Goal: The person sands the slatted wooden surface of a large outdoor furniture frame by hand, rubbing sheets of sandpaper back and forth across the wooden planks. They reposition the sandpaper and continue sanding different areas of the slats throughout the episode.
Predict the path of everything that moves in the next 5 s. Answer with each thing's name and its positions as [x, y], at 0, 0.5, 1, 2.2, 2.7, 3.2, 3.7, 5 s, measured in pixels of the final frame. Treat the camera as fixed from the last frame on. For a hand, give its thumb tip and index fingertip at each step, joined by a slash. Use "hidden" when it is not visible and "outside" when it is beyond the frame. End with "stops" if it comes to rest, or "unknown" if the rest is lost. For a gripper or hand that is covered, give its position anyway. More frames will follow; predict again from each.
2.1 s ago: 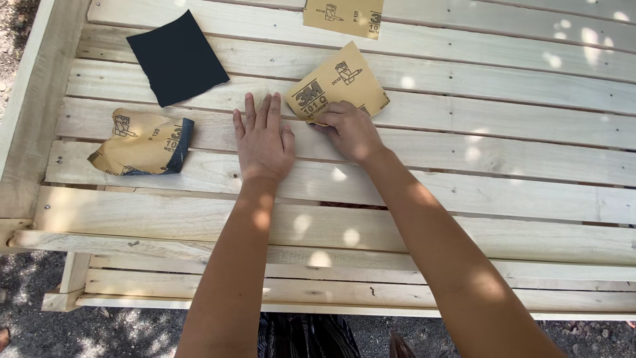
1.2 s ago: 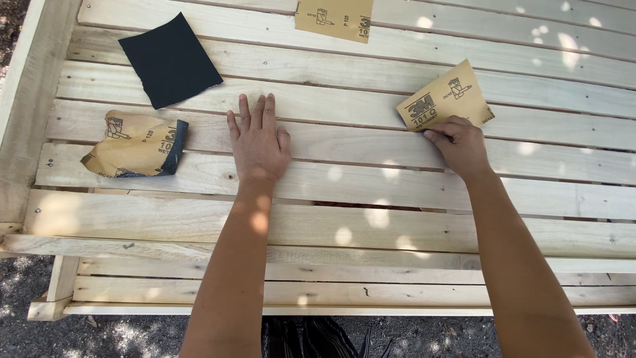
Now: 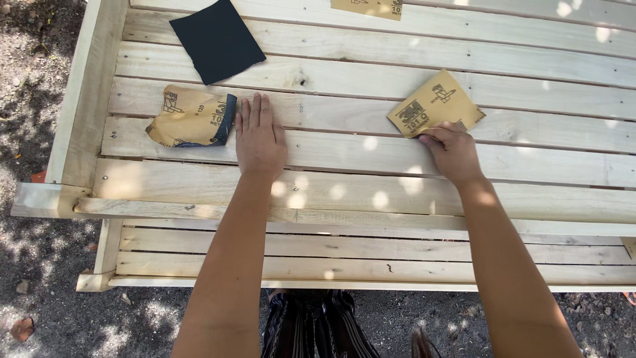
tan-backed sandpaper sheet with a folded corner: [435, 107] [328, 99] [364, 107] [372, 107] [432, 109] [335, 102] [341, 104] [505, 161]
left hand: [279, 123]/[266, 95] [279, 123]/[266, 93] [290, 128]/[280, 95] [287, 124]/[270, 97] [314, 149]/[313, 123] [272, 136]/[249, 109] [278, 135]/[258, 109] [290, 138]/[271, 113]
right hand: [418, 136]/[418, 130] [310, 135]/[305, 128] [343, 137]/[344, 132] [355, 137]/[349, 129] [413, 140]/[412, 132] [320, 131]/[316, 124] [324, 134]/[322, 127] [485, 173]/[491, 176]

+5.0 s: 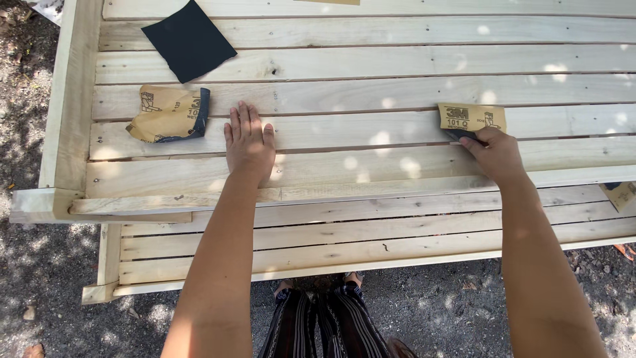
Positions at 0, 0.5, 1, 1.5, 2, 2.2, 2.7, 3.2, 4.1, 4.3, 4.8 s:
tan-backed sandpaper sheet with a folded corner: [473, 122] [313, 97] [328, 131] [329, 142] [323, 94] [331, 142] [344, 120] [357, 71] [416, 134] [418, 78] [434, 105]
left hand: [270, 126]/[250, 105] [276, 130]/[260, 100] [275, 116]/[264, 88] [275, 115]/[265, 89] [274, 102]/[263, 78] [274, 105]/[264, 79] [277, 105]/[261, 79] [308, 106]/[289, 81] [343, 109]/[321, 83] [354, 104]/[333, 78] [373, 84]/[353, 57]
right hand: [457, 137]/[464, 139] [291, 134]/[287, 109] [291, 151]/[290, 117] [290, 156]/[290, 122] [281, 101]/[289, 69] [293, 156]/[295, 122] [304, 128]/[310, 94] [324, 76]/[330, 45] [385, 147]/[382, 119] [382, 78]/[385, 55] [395, 109]/[395, 83]

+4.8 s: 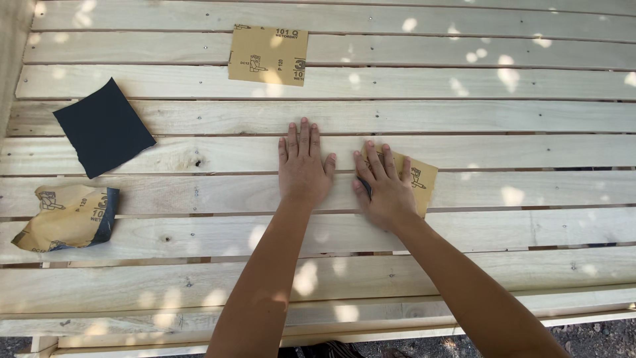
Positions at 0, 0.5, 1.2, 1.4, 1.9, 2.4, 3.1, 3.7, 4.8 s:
tan-backed sandpaper sheet with a folded corner: [399, 181] [395, 174] [381, 142] [386, 95] [384, 107] [387, 125] [339, 116] [341, 122] [323, 129]
left hand: [332, 155]/[312, 124] [327, 146]/[313, 116] [325, 136]/[310, 105] [323, 133]/[308, 104] [323, 130]/[308, 101] [328, 131]/[311, 101] [324, 126]/[329, 126] [347, 152]/[345, 131] [358, 132]/[346, 104]
right hand: [355, 183]/[358, 152] [347, 176]/[358, 143] [341, 140]/[346, 113] [342, 80]/[356, 55] [334, 93]/[351, 68] [368, 115]/[361, 96] [385, 107]/[367, 98] [379, 126]/[367, 122] [366, 111]/[375, 84]

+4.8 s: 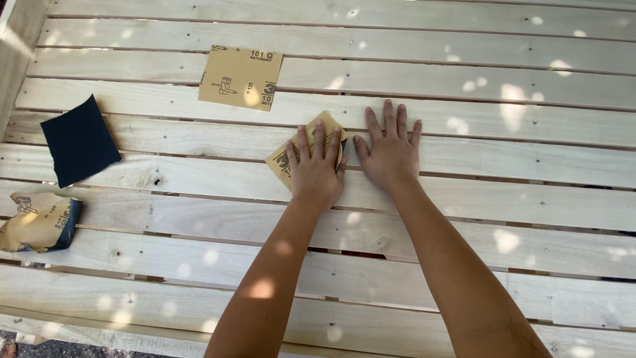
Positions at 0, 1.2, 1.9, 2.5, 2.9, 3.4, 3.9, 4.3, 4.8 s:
tan-backed sandpaper sheet with a folded corner: [308, 152] [320, 118] [324, 152] [321, 147] [319, 112] [324, 141] [336, 170] [350, 154] [364, 138]
left hand: [344, 158]/[335, 127] [361, 122]/[348, 91] [361, 161]/[354, 125] [359, 157]/[354, 124] [359, 112]/[353, 82] [362, 145]/[358, 116] [375, 182]/[371, 149] [389, 167]/[385, 135] [407, 148]/[402, 118]
right hand: [355, 137]/[370, 108] [374, 123]/[386, 102] [376, 122]/[388, 100] [370, 121]/[383, 98] [373, 118]/[381, 95] [381, 113]/[393, 88] [437, 133]/[456, 108] [442, 128]/[455, 107] [442, 126]/[454, 106]

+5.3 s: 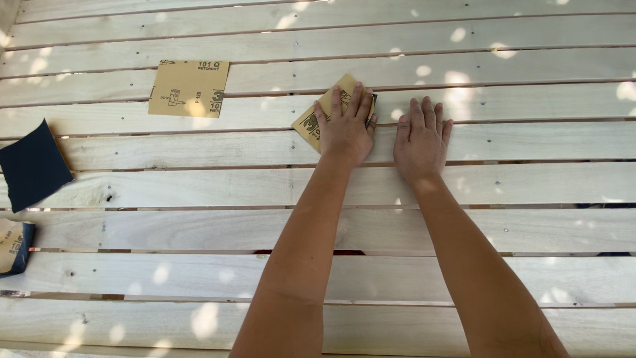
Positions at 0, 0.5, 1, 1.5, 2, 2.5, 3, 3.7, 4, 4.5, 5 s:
tan-backed sandpaper sheet with a folded corner: [334, 115] [358, 105] [389, 135] [368, 149] [297, 166] [266, 170] [264, 149] [266, 173] [270, 114] [270, 160] [268, 156]
left hand: [377, 119]/[372, 92] [397, 108]/[393, 81] [432, 144]/[431, 114] [404, 163]/[404, 137] [332, 174]/[321, 150] [304, 173]/[296, 145] [301, 149]/[290, 120] [304, 177]/[297, 145] [307, 109]/[299, 83] [306, 164]/[302, 134] [307, 161]/[300, 131]
right hand: [404, 116]/[415, 99] [444, 123]/[457, 107] [460, 134]/[469, 112] [430, 143]/[448, 118] [358, 147]/[372, 119] [320, 135]/[332, 107] [307, 131]/[316, 105] [309, 128]/[317, 104] [312, 130]/[319, 105] [313, 129]/[323, 104] [319, 127]/[329, 100]

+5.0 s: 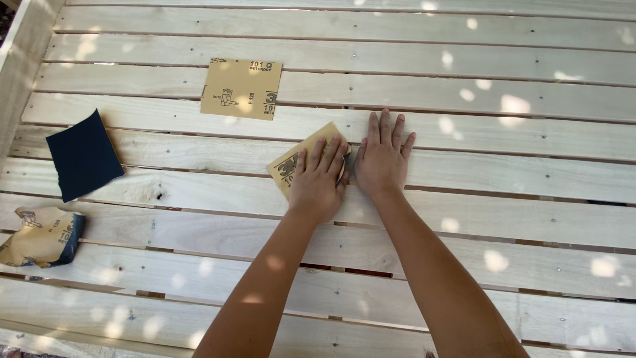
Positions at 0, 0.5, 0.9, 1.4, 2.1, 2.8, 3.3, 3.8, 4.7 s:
tan-backed sandpaper sheet with a folded corner: [309, 163] [317, 101] [309, 170] [311, 153] [311, 143] [311, 122] [321, 89] [316, 167] [318, 120]
left hand: [348, 173]/[344, 142] [354, 102]/[347, 75] [347, 177]/[341, 145] [348, 160]/[342, 131] [350, 149]/[343, 118] [351, 125]/[340, 96] [359, 87]/[353, 61] [352, 174]/[347, 143] [358, 120]/[349, 92]
right hand: [364, 139]/[375, 112] [366, 138]/[378, 111] [361, 139]/[371, 115] [362, 139]/[373, 114] [362, 139]/[371, 115] [363, 141]/[370, 114] [361, 145]/[369, 119] [362, 135]/[375, 108] [364, 118]/[379, 94]

